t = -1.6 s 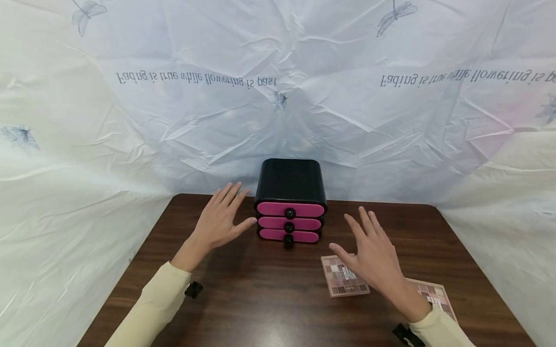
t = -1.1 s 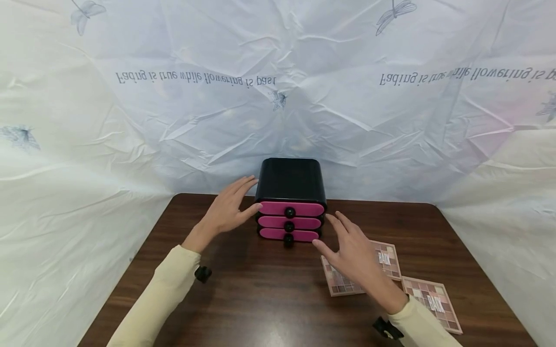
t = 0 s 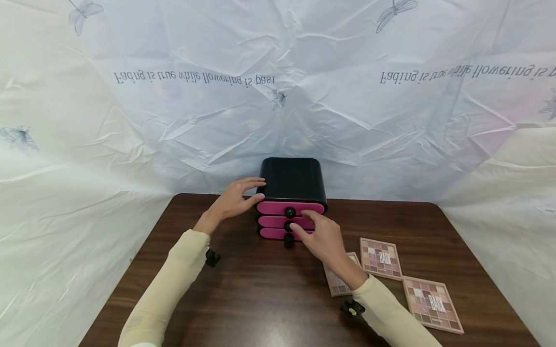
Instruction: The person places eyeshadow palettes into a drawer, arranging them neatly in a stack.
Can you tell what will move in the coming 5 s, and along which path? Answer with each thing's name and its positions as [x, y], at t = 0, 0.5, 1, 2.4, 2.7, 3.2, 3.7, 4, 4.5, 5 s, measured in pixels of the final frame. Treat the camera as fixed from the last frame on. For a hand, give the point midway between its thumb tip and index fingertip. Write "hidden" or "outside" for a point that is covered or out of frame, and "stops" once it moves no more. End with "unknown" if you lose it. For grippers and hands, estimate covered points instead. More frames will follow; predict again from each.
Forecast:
pink drawer with black knob: [290, 208] [290, 208] [290, 208] [291, 219] [292, 221] [291, 223] [290, 226] [290, 228] [291, 232] [290, 234]
right hand: [297, 221] [291, 219] [289, 218] [289, 242] [291, 245] [290, 249] [289, 258] [289, 264] [289, 273] [288, 279]

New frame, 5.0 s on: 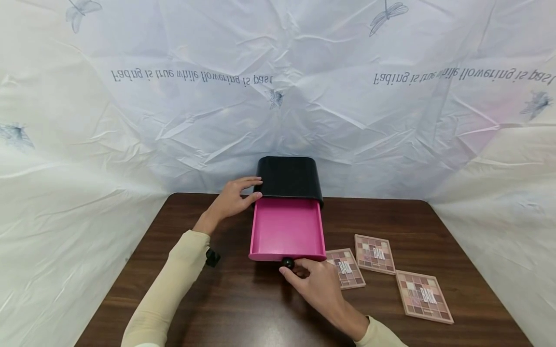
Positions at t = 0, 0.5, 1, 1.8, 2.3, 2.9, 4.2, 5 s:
square eyeshadow palette: [424, 296] [424, 296] [424, 296] [424, 296] [424, 296] [424, 296] [422, 294] [419, 267]
right hand: [286, 274] [294, 275] [332, 274] [408, 275] [428, 280] [433, 291] [436, 298] [429, 271]

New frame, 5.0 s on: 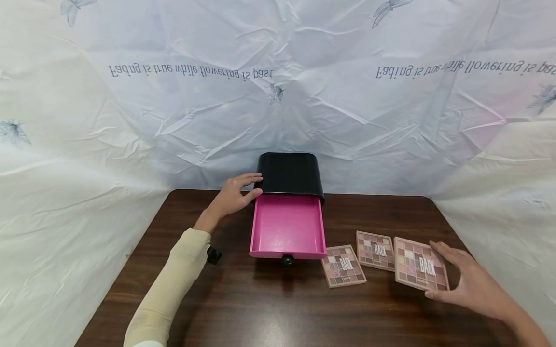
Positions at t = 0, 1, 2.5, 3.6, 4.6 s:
square eyeshadow palette: [421, 265] [362, 224] [285, 219] [278, 223] [280, 233]
right hand: [432, 269] [373, 227] [294, 220] [284, 223] [286, 220]

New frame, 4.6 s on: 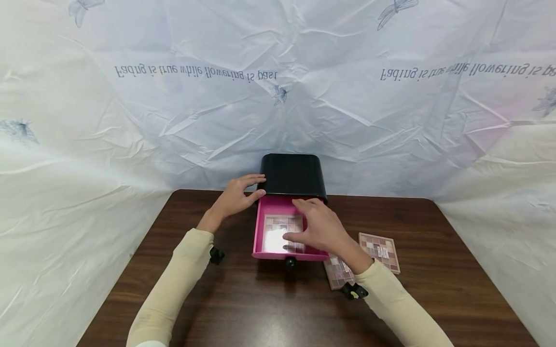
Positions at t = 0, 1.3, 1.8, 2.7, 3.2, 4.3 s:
right hand: [289, 221] [374, 219] [385, 238] [391, 253] [392, 256] [396, 246]

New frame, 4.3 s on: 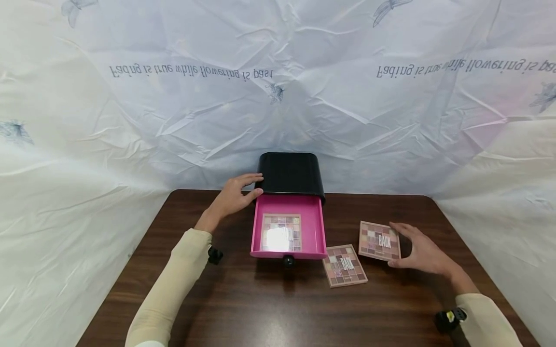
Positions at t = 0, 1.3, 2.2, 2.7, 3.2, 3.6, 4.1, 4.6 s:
square eyeshadow palette: [380, 242] [355, 215] [305, 217] [286, 222] [282, 225] [281, 227] stops
right hand: [394, 244] [370, 219] [319, 220] [299, 223] [293, 225] [292, 225] [295, 224] [321, 221]

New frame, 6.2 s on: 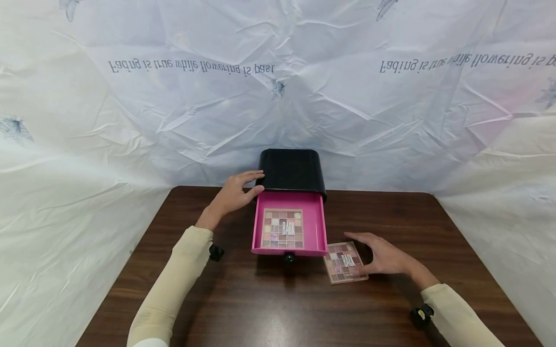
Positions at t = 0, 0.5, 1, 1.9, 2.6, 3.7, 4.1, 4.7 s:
square eyeshadow palette: [346, 262] [345, 262] [345, 263] [350, 252] [359, 237] [345, 214] [330, 212] [299, 216]
right hand: [351, 253] [353, 263] [356, 264] [363, 253] [373, 239] [361, 216] [345, 213] [312, 218]

